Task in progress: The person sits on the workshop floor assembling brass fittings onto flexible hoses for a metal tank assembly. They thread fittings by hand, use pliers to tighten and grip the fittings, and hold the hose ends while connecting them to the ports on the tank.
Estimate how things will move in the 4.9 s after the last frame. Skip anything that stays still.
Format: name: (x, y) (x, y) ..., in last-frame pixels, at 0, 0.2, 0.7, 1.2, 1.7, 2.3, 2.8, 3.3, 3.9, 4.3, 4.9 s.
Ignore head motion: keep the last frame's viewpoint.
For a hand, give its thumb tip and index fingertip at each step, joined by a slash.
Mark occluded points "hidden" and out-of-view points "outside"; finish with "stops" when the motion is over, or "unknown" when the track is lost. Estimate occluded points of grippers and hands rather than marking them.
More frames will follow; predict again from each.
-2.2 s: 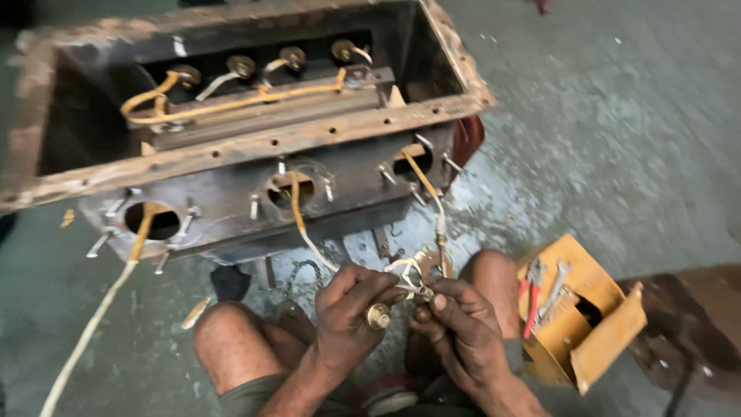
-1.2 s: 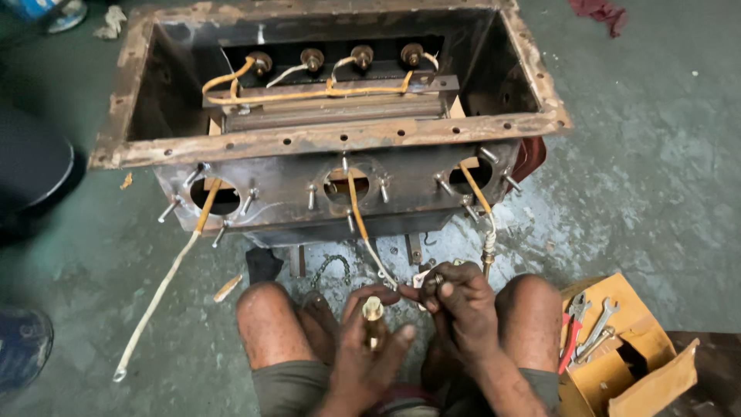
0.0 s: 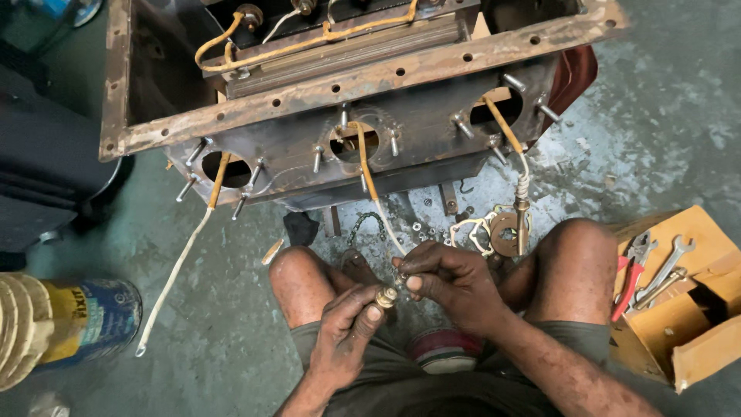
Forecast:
left hand: (380, 309)/(387, 294) (381, 305)/(387, 291) (377, 306)/(386, 289) (379, 308)/(389, 293) (377, 312)/(390, 295) (401, 310)/(381, 289) (386, 312)/(379, 293) (386, 314)/(388, 291) (406, 300)/(383, 277) (401, 304)/(387, 280) (415, 290)/(384, 257)
right hand: (413, 284)/(406, 273) (409, 288)/(402, 277) (405, 287)/(398, 278) (408, 290)/(400, 279) (411, 290)/(404, 281) (404, 292)/(398, 283) (406, 291)/(404, 282) (393, 285)/(406, 282) (383, 292)/(394, 288) (390, 290)/(400, 286) (389, 282)/(399, 280)

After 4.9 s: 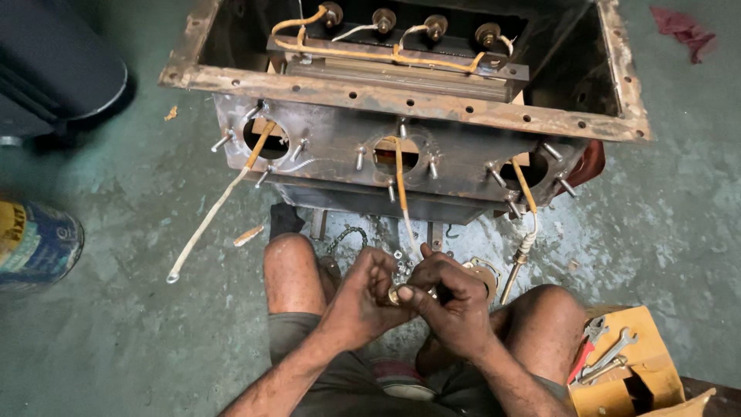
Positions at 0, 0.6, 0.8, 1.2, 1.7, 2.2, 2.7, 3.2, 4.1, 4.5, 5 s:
brass rod fitting: (396, 297) (406, 285) (408, 290) (414, 291) (410, 293) (377, 304) (402, 362) (439, 359) (435, 362) (428, 361) (426, 360)
white and tan flexible lead: (405, 213) (405, 213) (405, 213) (405, 213) (405, 213) (397, 205) (386, 230) (399, 233) (403, 244) (396, 241) (398, 238)
red-handled pliers: (585, 345) (585, 345) (585, 345) (585, 345) (585, 345) (585, 345) (585, 345) (593, 343) (475, 391) (474, 390) (469, 377)
left hand: (416, 310)/(395, 271) (413, 305)/(409, 277) (407, 305)/(405, 291) (408, 308)/(422, 295) (410, 303)/(411, 288) (363, 293)/(399, 289) (398, 351)/(427, 357) (460, 389)/(468, 364) (453, 391)/(444, 370) (442, 388)/(429, 364) (443, 387)/(437, 368)
right hand: (405, 294)/(416, 294) (418, 283)/(426, 285) (420, 284)/(427, 284) (428, 281)/(431, 279) (420, 286)/(424, 284) (432, 288)/(423, 278) (441, 341)/(449, 314) (554, 348)/(580, 356) (493, 406)/(504, 407) (501, 413)/(504, 399) (503, 407)/(509, 399)

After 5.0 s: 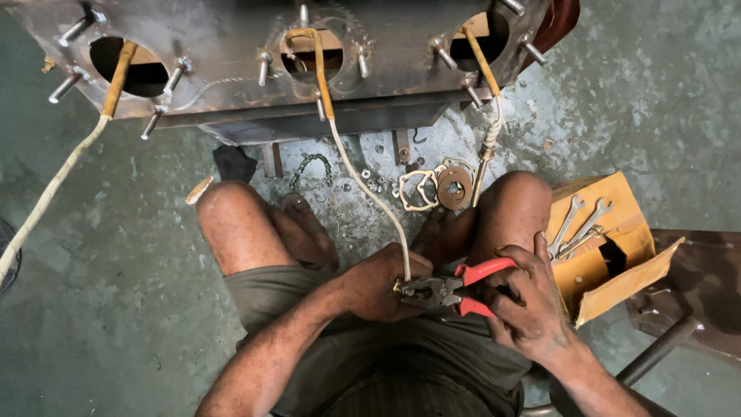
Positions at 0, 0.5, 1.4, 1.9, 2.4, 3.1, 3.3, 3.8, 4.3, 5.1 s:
brass rod fitting: (401, 286) (398, 292) (392, 274) hidden hidden hidden hidden (359, 246) (379, 263) (384, 274)
white and tan flexible lead: (345, 160) (336, 165) (320, 159) (320, 158) (315, 153) (337, 150) (329, 155) (326, 177) (297, 161) (310, 173)
red-handled pliers: (449, 291) (441, 284) (432, 265) (412, 247) (404, 232) (409, 248) (405, 249) (410, 248) (536, 306) (576, 235)
left hand: (422, 309)/(413, 292) (418, 333)/(400, 316) (412, 286)/(403, 277) (408, 281)/(395, 280) (395, 252)/(385, 247) (387, 257)/(385, 247) (387, 258)/(386, 247) (374, 255)/(370, 243) (411, 259)/(386, 269) (415, 272)/(393, 281)
right hand: (487, 310)/(492, 303) (499, 290)/(475, 233) (481, 271)/(456, 219) (451, 218)/(412, 191) (453, 225)/(428, 192) (447, 256)/(435, 223) (446, 259)/(435, 226) (422, 286)/(410, 247) (536, 312)/(549, 280) (553, 235)/(565, 244)

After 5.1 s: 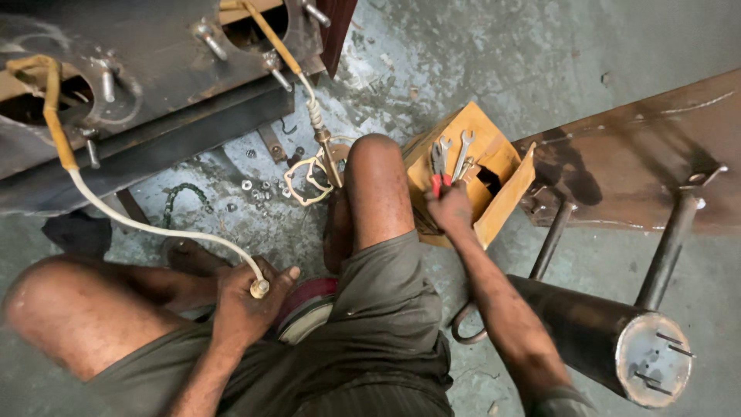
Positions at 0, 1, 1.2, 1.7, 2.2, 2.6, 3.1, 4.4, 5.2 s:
brass rod fitting: (259, 288) (324, 253) (323, 254) (271, 313) (288, 302) (307, 286) (305, 311) (249, 281) (236, 284)
white and tan flexible lead: (116, 217) (163, 186) (165, 181) (168, 177) (118, 181) (112, 173) (133, 176) (79, 169) (79, 168)
red-handled pliers: (440, 171) (423, 174) (423, 174) (423, 174) (423, 174) (423, 174) (423, 174) (423, 174) hidden
left hand: (293, 272)/(272, 291) (292, 289)/(253, 238) (143, 240)/(74, 206) (164, 181)/(199, 187) (247, 330)/(204, 283) (265, 321)/(249, 281) (246, 341)/(224, 297) (226, 300)/(211, 266) (184, 307)/(175, 259)
right hand: (422, 179)/(436, 182) (330, 265)/(316, 233) (324, 269)/(317, 239) (275, 326)/(261, 303) (302, 317)/(280, 285) (315, 300)/(292, 271) (314, 323)/(302, 322) (256, 280)/(246, 260) (241, 307)/(223, 276)

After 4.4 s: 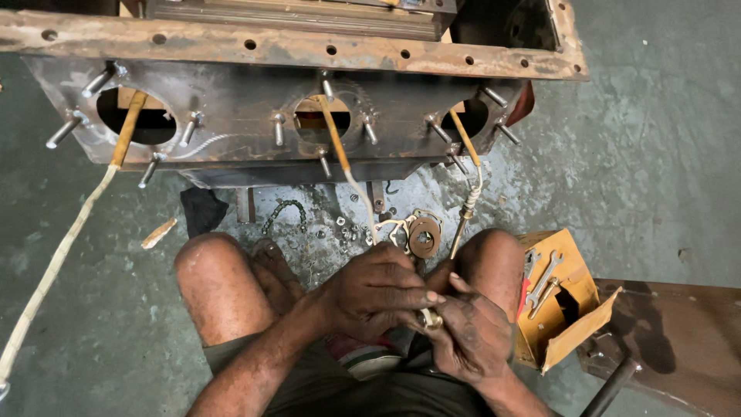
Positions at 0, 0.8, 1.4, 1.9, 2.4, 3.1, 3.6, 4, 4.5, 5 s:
brass rod fitting: (432, 319) (409, 316) (411, 302) (402, 281) (401, 264) (393, 248) (391, 241) (398, 270) (392, 255) (373, 217)
white and tan flexible lead: (360, 195) (349, 192) (345, 182) (344, 178) (341, 167) (338, 150) (328, 150) (329, 141) (329, 138) (323, 139)
left hand: (417, 327)/(430, 297) (382, 318)/(399, 281) (376, 319)/(385, 270) (376, 298)/(390, 262) (375, 278)/(388, 242) (370, 262)/(384, 224) (362, 251)/(368, 221) (370, 257)/(366, 212) (357, 245)/(361, 202) (348, 218)/(354, 192)
right hand: (432, 320)/(440, 302) (410, 336)/(397, 305) (405, 317)/(395, 294) (401, 289)/(405, 265) (397, 273)/(402, 254) (388, 261)/(397, 234) (381, 251)/(382, 235) (393, 248)/(376, 262) (383, 243)/(364, 239) (368, 227)/(375, 206)

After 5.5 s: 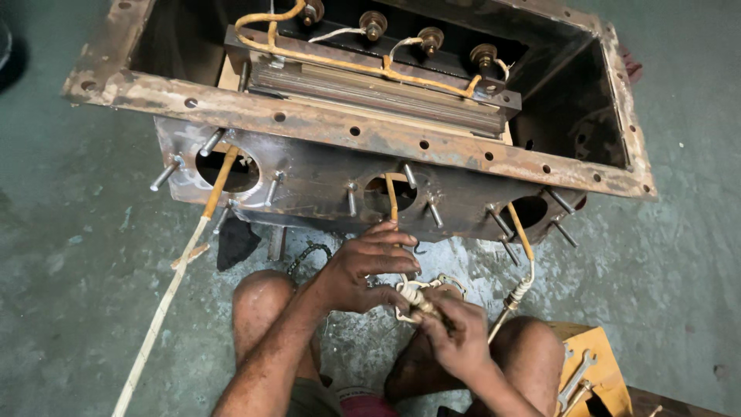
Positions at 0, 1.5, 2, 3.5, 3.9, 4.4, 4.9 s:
brass rod fitting: (431, 309) (344, 362) (354, 369) (378, 371) (367, 369) (373, 368) (392, 370)
white and tan flexible lead: (394, 214) (377, 247) (399, 260) (402, 257) (399, 253) (396, 256) (389, 258)
coiled lead with brass rod attached: (520, 292) (520, 292) (531, 304) (523, 299) (522, 301) (523, 296) (510, 298)
left hand: (406, 306)/(415, 270) (355, 263)/(376, 268) (386, 267)/(404, 272) (393, 267)/(405, 265) (386, 268)/(397, 267) (381, 265)/(399, 271) (380, 283)/(397, 284)
right hand: (421, 310)/(423, 293) (471, 345)/(482, 321) (552, 279)/(524, 282) (547, 280)/(522, 279) (549, 278)/(521, 278) (548, 274)/(522, 272) (534, 278)/(533, 274)

